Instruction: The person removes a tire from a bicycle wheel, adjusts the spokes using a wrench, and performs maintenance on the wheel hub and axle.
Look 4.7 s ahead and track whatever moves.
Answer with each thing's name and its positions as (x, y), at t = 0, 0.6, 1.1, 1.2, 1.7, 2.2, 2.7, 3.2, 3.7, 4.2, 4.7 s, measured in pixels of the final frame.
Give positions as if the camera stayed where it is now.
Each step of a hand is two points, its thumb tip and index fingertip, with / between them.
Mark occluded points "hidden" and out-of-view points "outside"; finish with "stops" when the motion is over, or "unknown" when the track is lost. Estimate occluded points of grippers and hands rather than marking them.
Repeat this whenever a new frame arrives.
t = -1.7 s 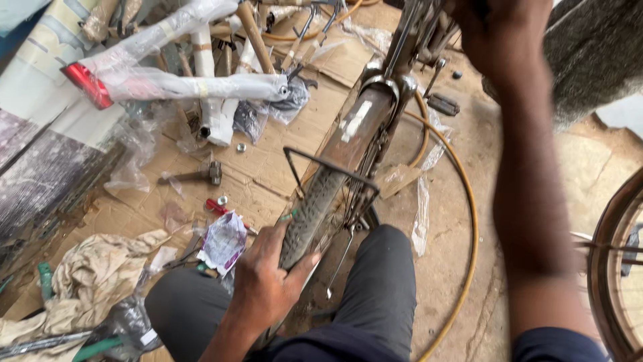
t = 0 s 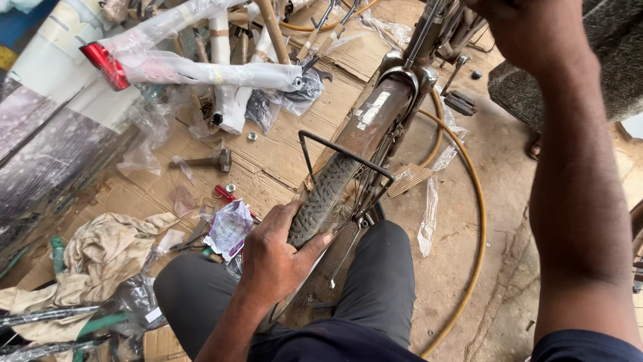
bicycle wheel with worn tire: (337, 196) (340, 191) (339, 197) (341, 193) (347, 195) (340, 190) (350, 189) (347, 178) (347, 178) (347, 178) (320, 183)
long steel wrench: (346, 253) (346, 253) (346, 253) (346, 253) (355, 243) (354, 250) (355, 249) (355, 240) (353, 241) (345, 243) (353, 239)
small silver spanner: hidden outside (440, 184) (416, 211) (304, 336) stops
left hand: (331, 236)/(305, 201) (329, 239)/(306, 201) (331, 230)/(312, 203) (333, 230)/(315, 201) (348, 217)/(325, 186) (300, 253)/(274, 227) (339, 173)/(310, 164) (285, 342)/(280, 330) (228, 309)/(226, 301) (229, 288)/(225, 280) (267, 265)/(253, 238)

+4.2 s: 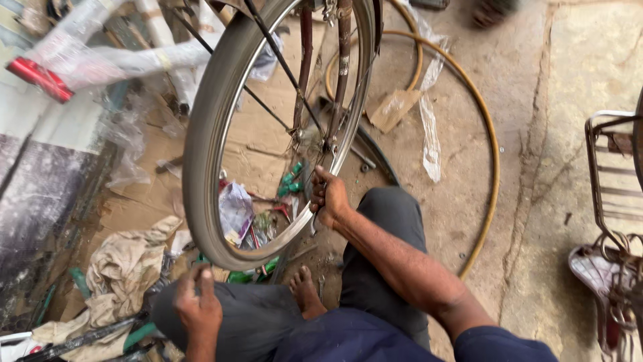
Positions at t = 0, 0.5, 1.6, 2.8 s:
bicycle wheel with worn tire: (296, 129) (275, 141) (301, 130) (306, 124)
long steel wrench: (321, 193) (338, 185) (329, 214) (329, 214)
left hand: (206, 271)/(205, 263) (216, 245)/(205, 221) outside (232, 257)/(209, 227)
right hand: (320, 167)/(319, 181) (334, 157)/(331, 165) (327, 198)/(331, 196) unknown

